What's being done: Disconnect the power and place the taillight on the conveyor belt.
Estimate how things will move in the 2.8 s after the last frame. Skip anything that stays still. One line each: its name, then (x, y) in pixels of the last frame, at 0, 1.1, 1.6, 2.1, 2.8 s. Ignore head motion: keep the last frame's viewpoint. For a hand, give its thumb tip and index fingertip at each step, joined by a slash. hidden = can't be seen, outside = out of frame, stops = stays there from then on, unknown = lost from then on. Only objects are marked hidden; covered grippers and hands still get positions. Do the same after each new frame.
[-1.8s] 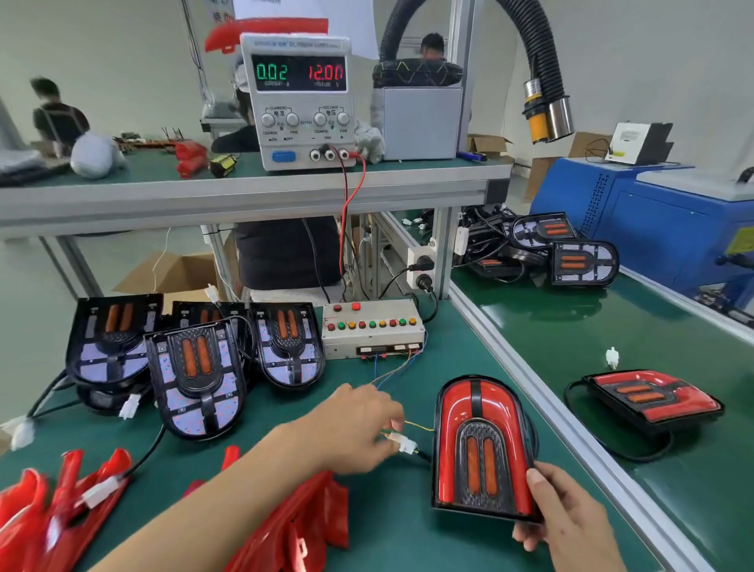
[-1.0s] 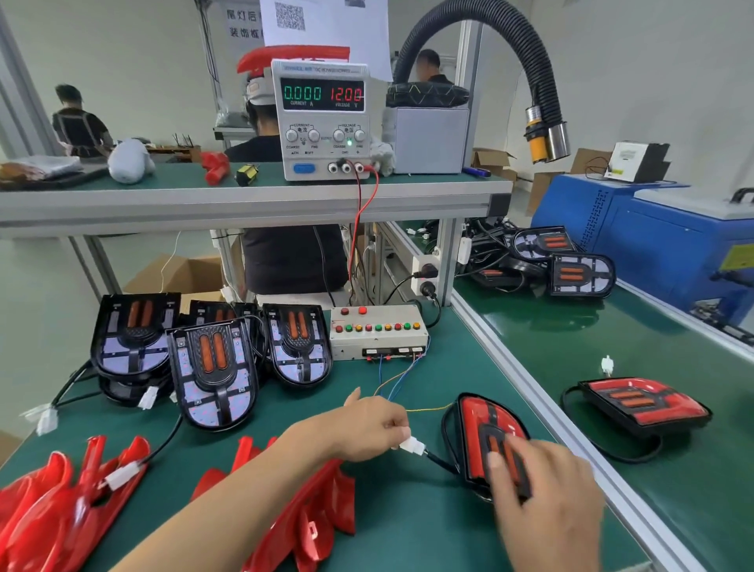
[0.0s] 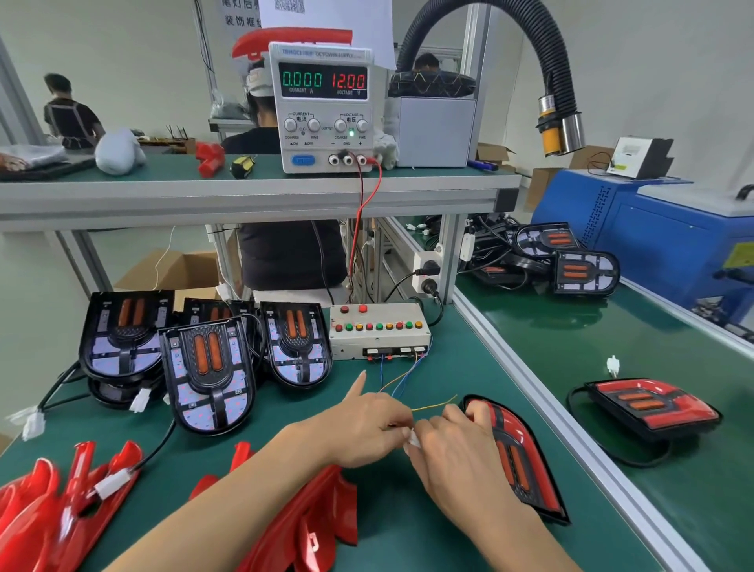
black taillight with red covers: (515, 456) (515, 456) (515, 456) (515, 462) (545, 487)
colored test wires with white plug: (408, 434) (401, 464) (403, 451) stops
left hand: (406, 426)/(399, 434) (402, 458)/(393, 452) (419, 454)/(404, 447) (442, 425)/(428, 439) (516, 460)/(522, 468)
right hand: (419, 453)/(434, 460) (407, 451)/(430, 470) (414, 456)/(426, 445) (529, 448)/(550, 477) (543, 495)/(535, 499)

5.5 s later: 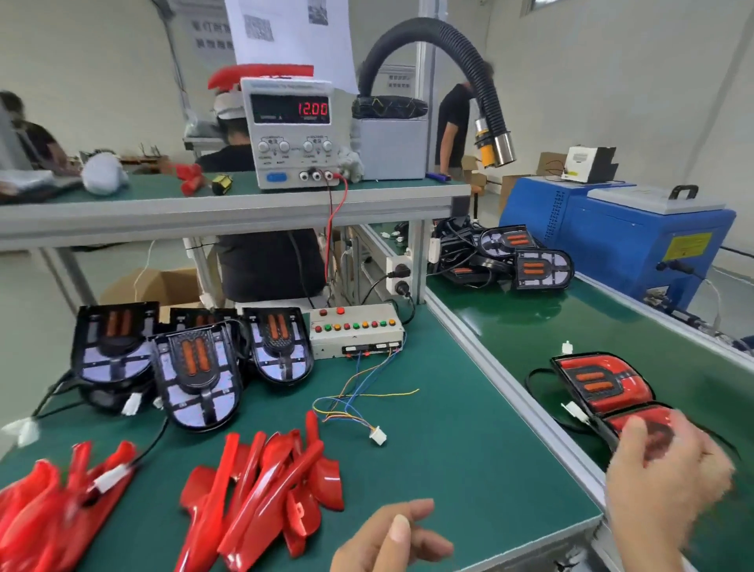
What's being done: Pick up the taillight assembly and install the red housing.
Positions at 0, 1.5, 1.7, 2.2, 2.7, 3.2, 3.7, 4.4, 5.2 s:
black taillight with red covers: (646, 432) hidden hidden hidden (621, 445) stops
black taillight assembly with cable: (197, 377) (181, 360) (180, 336) (310, 418) (363, 439) (421, 459) (406, 476) (400, 478) (400, 495)
curved red housing piece: (269, 507) (269, 507) (269, 507) (269, 507) (269, 507) (269, 507) (291, 475) (339, 415) (395, 427)
left hand: (408, 536)/(440, 520) (141, 365)/(140, 385) (136, 337)/(134, 363) (308, 345)/(306, 347) (325, 332)/(328, 332) (284, 495)/(310, 489) (308, 467)/(295, 454) (345, 417)/(335, 412) (399, 451)/(410, 455)
right hand: (634, 424)/(665, 424) (369, 465)/(359, 468) (370, 456)/(356, 450) (285, 358)/(286, 300) (350, 405)/(335, 398) (410, 437)/(405, 453) (404, 459)/(398, 475) (404, 432)/(404, 454) (422, 482)/(420, 466)

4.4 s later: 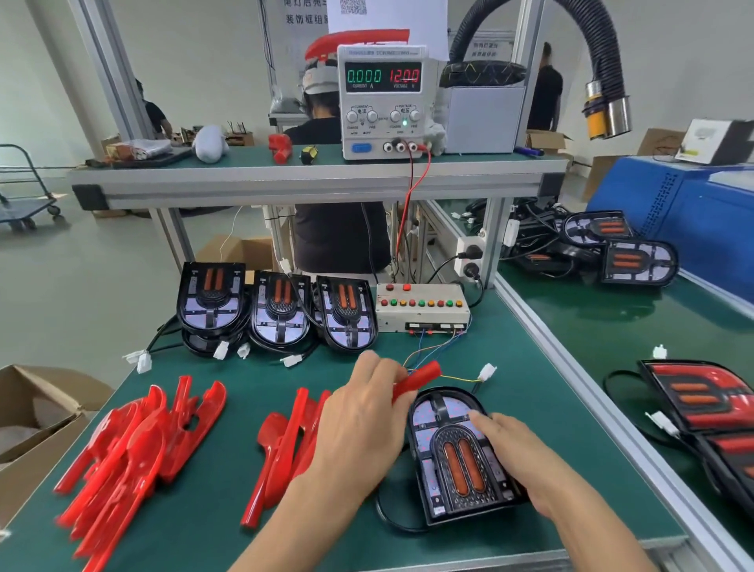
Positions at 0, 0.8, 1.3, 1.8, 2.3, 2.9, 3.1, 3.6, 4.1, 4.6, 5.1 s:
black taillight assembly with cable: (459, 455) (463, 470) (460, 457) (465, 456) (468, 465) (456, 467) (460, 464) stops
curved red housing piece: (406, 384) (461, 402) (480, 421) (484, 423) (489, 431) (477, 431) (476, 425) (472, 423) (474, 423) stops
left hand: (414, 387)/(404, 380) (464, 428)/(475, 435) (419, 375)/(424, 367) (461, 369)/(434, 393) (473, 386)/(458, 397) (459, 393)/(462, 391) (462, 385)/(456, 394) (467, 381)/(457, 401) (466, 377)/(454, 401) (450, 386)/(449, 398) (452, 386)/(455, 396)
right hand: (468, 412)/(466, 434) (486, 462)/(486, 446) (487, 491)/(493, 474) (508, 473)/(512, 474) (503, 495)/(506, 464) (500, 488)/(492, 474) (505, 480)/(500, 460) (504, 479)/(498, 454) (504, 480)/(499, 457) stops

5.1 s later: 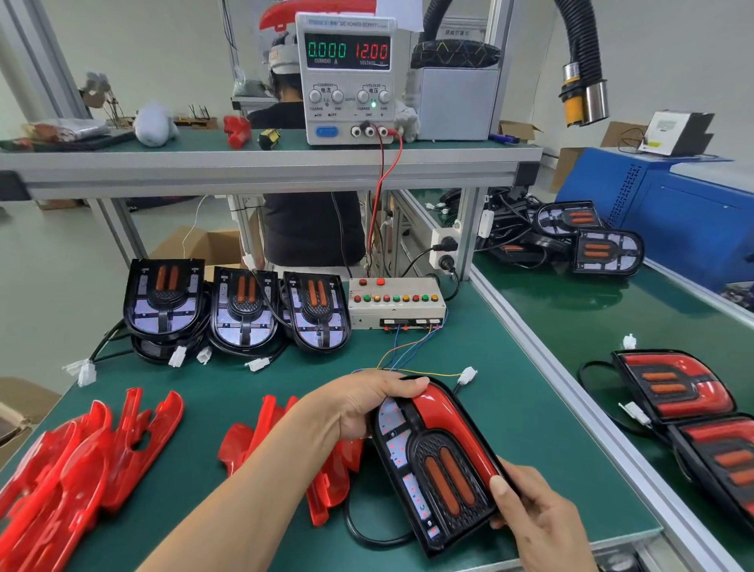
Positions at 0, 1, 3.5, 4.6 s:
right hand: (490, 489)/(480, 464) (491, 485)/(476, 478) unknown

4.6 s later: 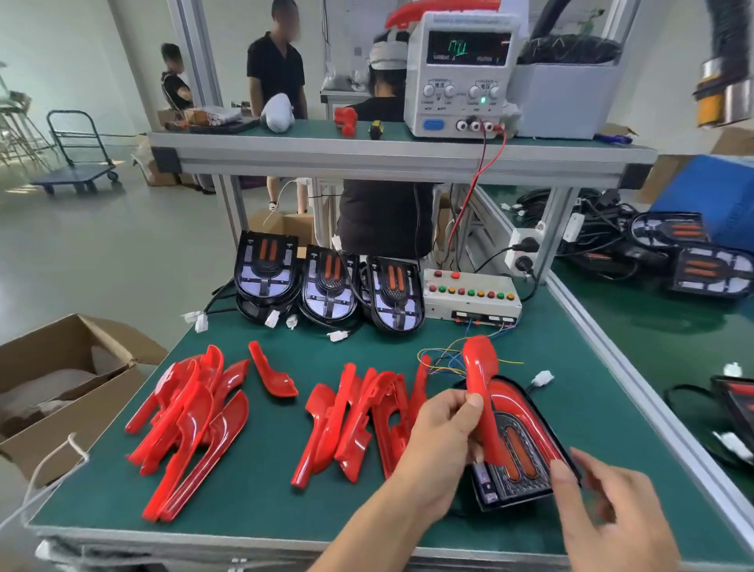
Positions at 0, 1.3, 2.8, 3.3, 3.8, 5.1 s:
black taillight assembly with cable: (518, 448) (525, 442) (528, 441) (525, 441) (531, 443) (533, 427)
curved red housing piece: (534, 422) (545, 424) (549, 424) (546, 426) (551, 427) (560, 410)
curved red housing piece: (483, 395) (486, 426) (490, 427) (488, 431) (494, 432) (491, 413)
left hand: (477, 397)/(488, 413) (478, 362)/(466, 393) (493, 367)/(476, 394) (496, 382)/(479, 392) (502, 385)/(487, 390) (497, 361)/(503, 367)
right hand: (555, 454)/(556, 458) (490, 466)/(502, 473) (494, 465)/(506, 470) (520, 485)/(518, 493) (509, 461)/(483, 492) (500, 477)/(490, 479)

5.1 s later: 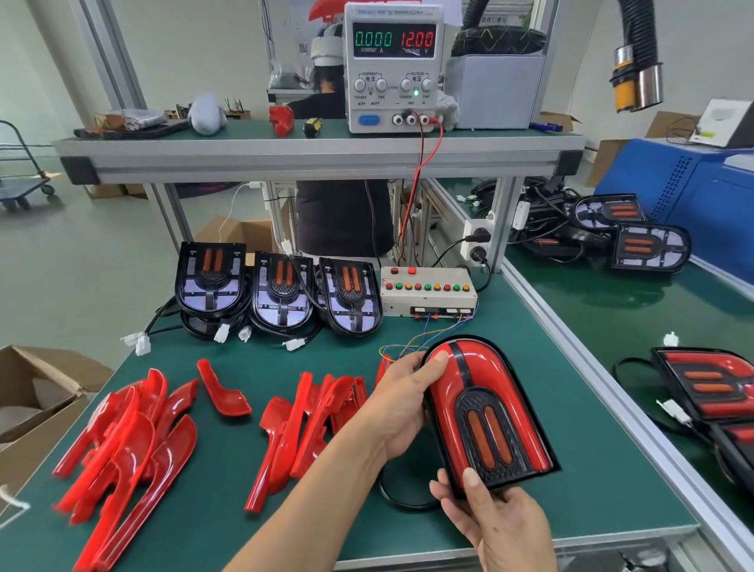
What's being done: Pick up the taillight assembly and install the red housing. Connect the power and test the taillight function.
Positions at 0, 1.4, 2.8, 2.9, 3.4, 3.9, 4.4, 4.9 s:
black taillight assembly with cable: (487, 419) (486, 417) (488, 419) (486, 419) (484, 419) (512, 411) (552, 424) (568, 421)
curved red housing piece: (511, 399) (511, 396) (513, 398) (510, 398) (512, 402) (541, 396) (581, 419) (596, 419)
curved red housing piece: (447, 409) (446, 406) (449, 409) (447, 410) (445, 412) (477, 397) (520, 404) (541, 402)
left hand: (448, 356)/(456, 361) (436, 339)/(465, 357) (456, 369)/(458, 355) (454, 371)/(455, 358) (453, 357)/(460, 363) (494, 410)/(487, 392) (470, 424)/(463, 401) (502, 392)/(495, 392)
right hand: (458, 474)/(449, 476) (457, 476)/(448, 474) (461, 481)/(449, 479) (467, 481)/(447, 485) (534, 418)/(504, 425) (567, 417)/(538, 419) (594, 435)/(567, 452) (607, 441)/(577, 456)

